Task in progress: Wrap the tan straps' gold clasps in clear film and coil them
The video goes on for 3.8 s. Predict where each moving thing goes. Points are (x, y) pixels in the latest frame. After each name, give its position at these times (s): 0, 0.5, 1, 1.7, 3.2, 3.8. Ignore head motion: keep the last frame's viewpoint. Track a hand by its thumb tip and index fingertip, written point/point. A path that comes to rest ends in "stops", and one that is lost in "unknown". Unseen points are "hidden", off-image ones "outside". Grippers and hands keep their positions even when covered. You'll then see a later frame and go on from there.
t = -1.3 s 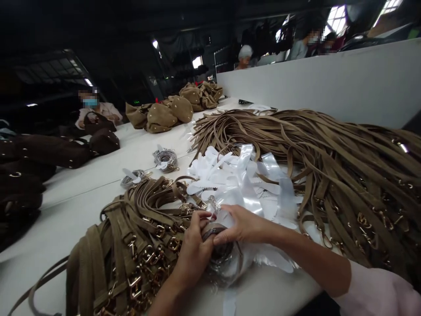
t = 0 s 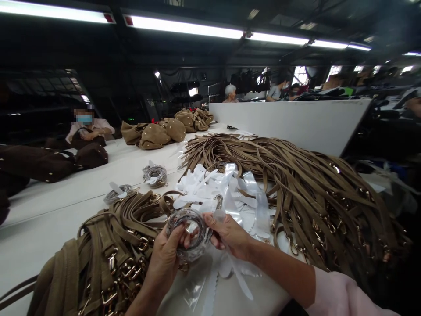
coiled tan strap in clear film: (187, 233) (185, 233) (190, 239) (193, 254) (196, 242) (194, 244)
white serrated plastic tie: (237, 270) (230, 256) (233, 259) (232, 270) (227, 269) (227, 271)
left hand: (187, 223)/(181, 234) (184, 223)/(177, 235) (190, 227)/(185, 236) (193, 249)/(193, 244) (185, 223)/(194, 227) (196, 236)/(193, 240)
right hand: (207, 214)/(198, 222) (208, 209)/(199, 212) (208, 218)/(203, 216) (203, 229)/(207, 233) (204, 224)/(208, 234) (199, 229)/(206, 239)

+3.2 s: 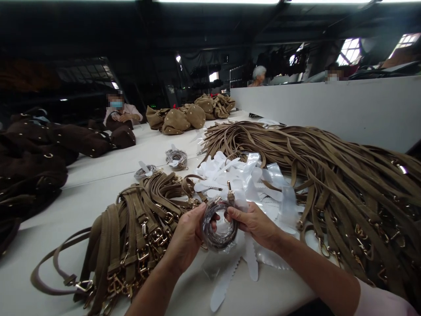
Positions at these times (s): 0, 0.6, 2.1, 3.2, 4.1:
coiled tan strap in clear film: (219, 225) (216, 226) outside outside outside
white serrated plastic tie: (251, 255) (249, 257) outside hidden outside
left hand: (209, 205)/(216, 210) (218, 219)/(214, 222) outside outside outside
right hand: (228, 209)/(230, 219) (221, 212)/(227, 223) outside outside outside

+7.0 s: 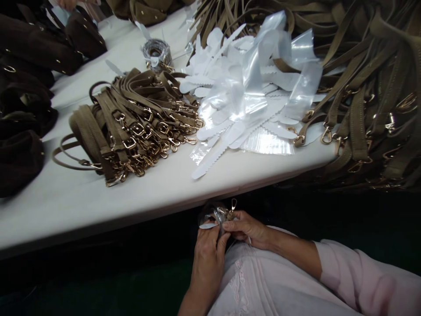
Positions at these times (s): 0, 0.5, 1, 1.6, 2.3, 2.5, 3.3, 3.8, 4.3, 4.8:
coiled tan strap in clear film: (216, 217) (211, 216) (206, 216) (218, 239) (220, 245) (220, 245) (221, 246) (219, 245) (217, 252) (217, 255)
white serrated plastic tie: (214, 224) (210, 223) (205, 222) (219, 246) (219, 245) (218, 244) (219, 246) (221, 248) (217, 254) (214, 254)

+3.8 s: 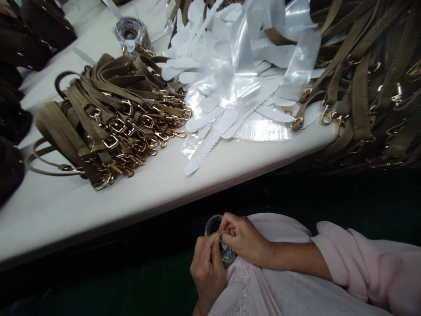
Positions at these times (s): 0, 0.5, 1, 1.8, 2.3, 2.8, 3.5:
coiled tan strap in clear film: (220, 239) (219, 245) (218, 248) (217, 241) (217, 239) (216, 236) (207, 250)
white serrated plastic tie: (222, 241) (219, 247) (215, 248) (226, 256) (221, 249) (217, 244) (191, 268)
left hand: (214, 242)/(221, 235) (215, 245)/(221, 244) (214, 242)/(212, 245) (222, 244)/(221, 248) (223, 249)/(221, 255) (213, 239)/(213, 249) (191, 296)/(203, 250)
right hand: (222, 237)/(222, 236) (219, 243)/(220, 245) (215, 243)/(219, 252) (231, 257)/(234, 266) (231, 252)/(234, 263) (233, 250)/(237, 264) (224, 263)/(211, 219)

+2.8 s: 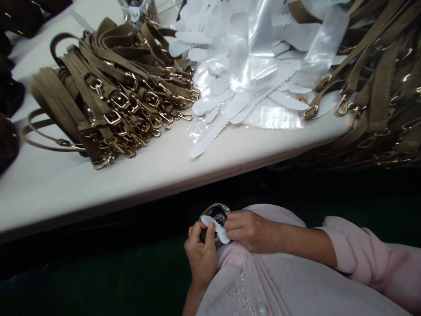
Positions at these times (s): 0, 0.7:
coiled tan strap in clear film: (216, 221) (209, 231)
white serrated plastic tie: (216, 228) (192, 247)
left hand: (212, 224)/(211, 233) (193, 271)/(204, 232)
right hand: (232, 234)/(234, 247) (225, 244)/(213, 204)

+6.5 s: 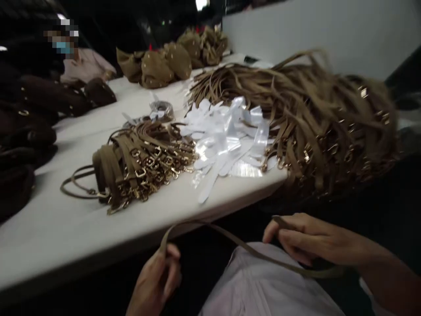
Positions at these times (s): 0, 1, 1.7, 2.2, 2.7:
loose tan strap: (240, 243) (256, 242) (258, 248) (190, 196) (236, 194)
left hand: (171, 252)/(182, 259) (248, 253)/(243, 235) (231, 260)/(224, 271) unknown
right hand: (282, 234)/(271, 245) (245, 233)/(237, 240) (288, 210)/(286, 219) (282, 247)/(282, 248) (284, 251)/(283, 253)

